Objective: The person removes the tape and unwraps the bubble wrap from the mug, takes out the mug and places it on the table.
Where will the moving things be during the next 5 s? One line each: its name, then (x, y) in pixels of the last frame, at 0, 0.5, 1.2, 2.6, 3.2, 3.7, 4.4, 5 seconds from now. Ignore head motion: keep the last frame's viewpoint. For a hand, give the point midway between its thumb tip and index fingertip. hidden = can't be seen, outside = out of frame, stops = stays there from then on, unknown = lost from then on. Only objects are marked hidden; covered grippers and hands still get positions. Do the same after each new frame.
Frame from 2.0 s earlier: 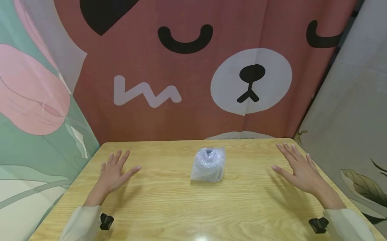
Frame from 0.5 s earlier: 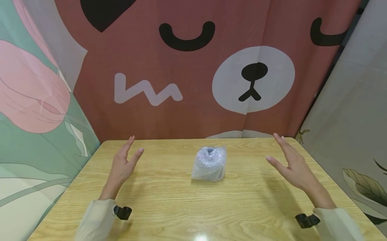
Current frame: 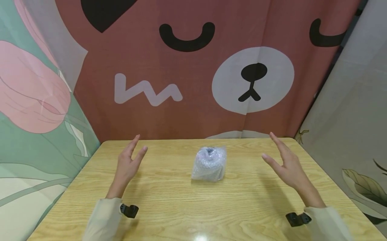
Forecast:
left hand: (144, 142) (148, 143) (159, 142) (185, 144) (195, 149) (202, 151) (208, 155) (212, 157)
right hand: (269, 145) (261, 147) (252, 149) (236, 157) (231, 159) (227, 159) (224, 159) (226, 156)

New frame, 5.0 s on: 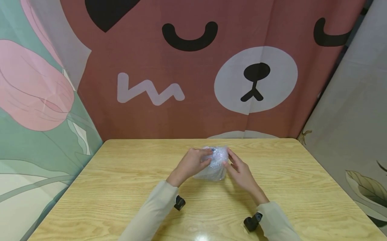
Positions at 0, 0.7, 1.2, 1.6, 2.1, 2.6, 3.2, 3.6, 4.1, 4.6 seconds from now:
left hand: (214, 157) (215, 157) (214, 159) (213, 160) (213, 159) (211, 159) (213, 156) (212, 154) (208, 152) (205, 149)

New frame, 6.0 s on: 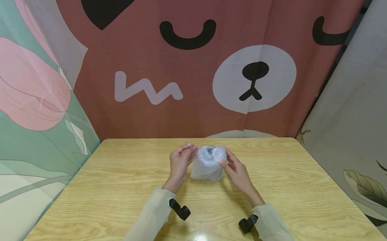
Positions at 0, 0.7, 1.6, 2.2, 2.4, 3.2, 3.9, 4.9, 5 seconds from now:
clear tape strip: (197, 149) (195, 152) (188, 153) (194, 159) (194, 159) hidden hidden hidden hidden
left hand: (196, 147) (190, 147) (179, 146) (178, 145) (182, 144) (200, 151) (207, 155) stops

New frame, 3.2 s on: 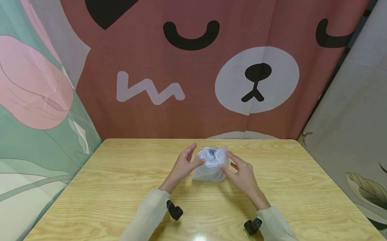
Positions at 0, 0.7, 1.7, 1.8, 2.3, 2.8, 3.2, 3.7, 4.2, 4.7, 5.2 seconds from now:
bubble wrap around a mug: (210, 165) (212, 164) (213, 164) (213, 164) (215, 165) (216, 165) (218, 165) (219, 166) (221, 166) stops
left hand: (202, 151) (209, 156) stops
right hand: (225, 160) (225, 160) (228, 156) (229, 155) (234, 152) (237, 153) (241, 156) (246, 162) (249, 163) (251, 166) (252, 171)

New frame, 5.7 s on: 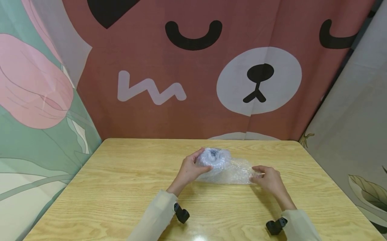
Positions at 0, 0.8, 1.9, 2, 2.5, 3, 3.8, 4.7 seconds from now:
right hand: (253, 174) (252, 158) (228, 150) (226, 150) (223, 151) (221, 153) (222, 153) (224, 151)

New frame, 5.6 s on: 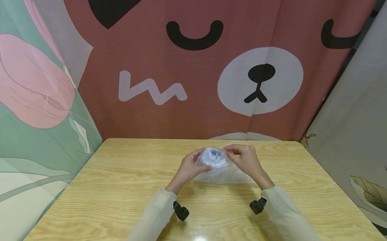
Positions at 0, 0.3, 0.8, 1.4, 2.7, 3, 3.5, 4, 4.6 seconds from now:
left hand: (211, 158) (211, 158) (208, 153) (208, 149) (214, 154) (214, 155) (214, 154) (214, 152) (213, 149)
right hand: (226, 151) (227, 152) (227, 152) (226, 156) (224, 160) stops

